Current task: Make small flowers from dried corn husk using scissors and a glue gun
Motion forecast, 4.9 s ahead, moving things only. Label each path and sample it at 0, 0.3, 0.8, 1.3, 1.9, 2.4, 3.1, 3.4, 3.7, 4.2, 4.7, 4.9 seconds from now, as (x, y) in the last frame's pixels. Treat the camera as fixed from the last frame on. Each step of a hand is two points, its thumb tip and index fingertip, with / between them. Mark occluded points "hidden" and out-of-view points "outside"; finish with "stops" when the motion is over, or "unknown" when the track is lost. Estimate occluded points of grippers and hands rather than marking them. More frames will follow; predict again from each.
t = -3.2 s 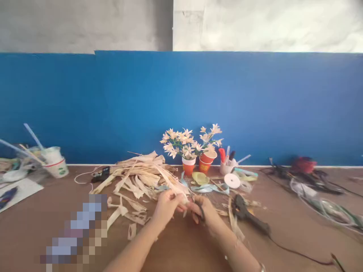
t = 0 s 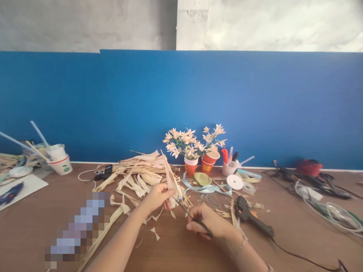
left hand: (177, 191)/(175, 196) (177, 191)/(175, 195) (174, 185)/(172, 190) (175, 185)/(173, 191) (175, 185)/(174, 190) (175, 183)/(176, 186) (175, 183)/(175, 187) (175, 183)/(175, 186) (176, 184)/(177, 187) (171, 182)/(170, 186) (175, 187)/(176, 189) (177, 189)/(176, 192)
right hand: (185, 228)/(194, 230) (186, 227)/(193, 230) (187, 230)/(191, 231) (186, 229)/(191, 229) (185, 228)/(192, 230) (184, 224)/(192, 227) (184, 222)/(189, 223) (183, 220)/(188, 223) (183, 219)/(188, 223) (188, 222)/(191, 225) (188, 224)/(192, 228) (188, 225)/(193, 228)

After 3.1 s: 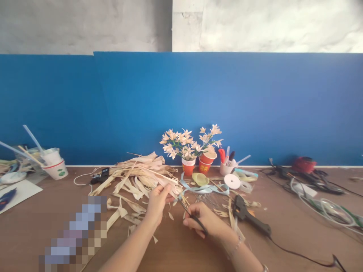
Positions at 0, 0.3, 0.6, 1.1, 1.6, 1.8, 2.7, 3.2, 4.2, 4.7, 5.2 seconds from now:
black-handled scissors: (190, 214) (189, 213) (189, 214) (193, 214) (193, 215) (193, 216) (191, 217) (191, 217) (193, 210) (196, 206) (197, 207)
tapered dried corn husk: (164, 182) (165, 183) (165, 184) (163, 181) (165, 180) (166, 182) (169, 180) (169, 179) (165, 180) (169, 182) (158, 175)
left hand: (173, 184)/(173, 188) (173, 184)/(173, 188) (174, 185)/(175, 188) (169, 184)/(168, 188) (173, 188)/(174, 191) (174, 190)/(174, 194) (176, 190)/(176, 197) (176, 190)/(175, 198) (172, 190)/(172, 197) (175, 195)/(176, 194) (161, 183)/(163, 187)
right hand: (182, 223)/(188, 225) (181, 221)/(186, 224) (181, 220)/(186, 224) (186, 223)/(189, 226) (186, 226)/(191, 229) (186, 226)/(191, 229) (185, 226)/(189, 230) (185, 227)/(189, 230) (188, 210)/(188, 211) (190, 205)/(191, 204) (194, 214)/(195, 200)

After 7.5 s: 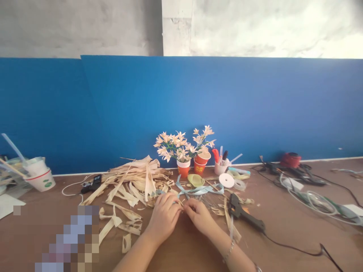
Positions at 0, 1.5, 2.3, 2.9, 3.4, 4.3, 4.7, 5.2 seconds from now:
small corn husk petal: (181, 206) (179, 204) hidden hidden hidden (181, 198) (181, 206) (180, 204)
left hand: (178, 209)/(182, 211) (176, 206)/(178, 210) (170, 205)/(173, 206) (166, 205)/(174, 200) (170, 204)/(178, 202) (179, 201)/(181, 208) (177, 207)/(179, 212) (176, 205)/(177, 212)
right hand: (185, 204)/(185, 213) (186, 205)/(181, 207) (184, 210)/(181, 214) (186, 209)/(181, 208) (185, 200)/(181, 203) (183, 199)/(183, 202) (185, 206)/(184, 211) (193, 199)/(191, 201)

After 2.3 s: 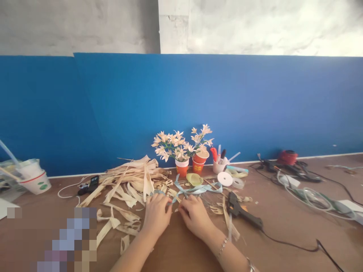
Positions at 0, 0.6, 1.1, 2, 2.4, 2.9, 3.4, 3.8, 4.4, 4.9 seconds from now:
small corn husk petal: hidden hidden hidden (180, 197) (180, 206) (179, 204) (180, 206) (180, 204) (180, 205) (180, 201)
left hand: (169, 205)/(171, 205) (164, 204)/(173, 200) (169, 204)/(176, 201) (178, 201)/(180, 207) (175, 207)/(178, 211) (175, 205)/(176, 212) (176, 208)/(178, 212) (177, 206)/(180, 207) (175, 208)/(177, 212) (174, 203)/(176, 202)
right hand: (183, 209)/(180, 213) (185, 209)/(180, 207) (183, 200)/(180, 203) (182, 198)/(181, 201) (184, 206)/(183, 210) (191, 198)/(190, 201) (185, 207)/(184, 211) (184, 205)/(183, 209) (183, 207)/(182, 213) (185, 201)/(184, 206)

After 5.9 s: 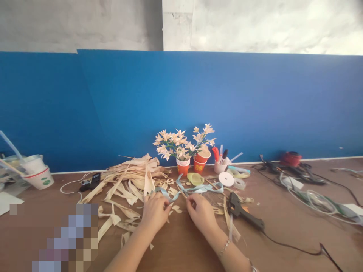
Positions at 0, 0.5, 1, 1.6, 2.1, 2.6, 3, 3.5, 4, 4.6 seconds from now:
left hand: (167, 204)/(168, 207) (168, 203)/(171, 206) (174, 209)/(182, 206) (176, 204)/(178, 207) (174, 202)/(176, 207) (170, 199)/(172, 203) (173, 202)/(175, 205) (170, 212)/(171, 214) (174, 205)/(179, 205) (175, 204)/(178, 206)
right hand: (190, 200)/(188, 205) (185, 204)/(178, 198) (185, 201)/(184, 207) (184, 205)/(180, 206) (184, 204)/(183, 209) (190, 199)/(186, 200) (184, 202)/(182, 206) (188, 202)/(183, 206) (183, 209)/(177, 208) (186, 201)/(184, 207)

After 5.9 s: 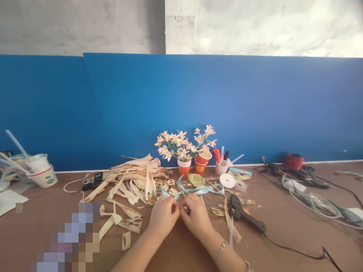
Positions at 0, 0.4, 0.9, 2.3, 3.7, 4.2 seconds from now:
left hand: (175, 207)/(177, 209) (164, 191)/(164, 199) (167, 193)/(166, 203) (172, 204)/(174, 210) (155, 197)/(162, 192) (140, 182)/(142, 177)
right hand: (183, 205)/(182, 210) (184, 208)/(180, 207) (172, 220)/(170, 221) (187, 205)/(184, 206) (191, 201)/(187, 204) (191, 201)/(187, 204)

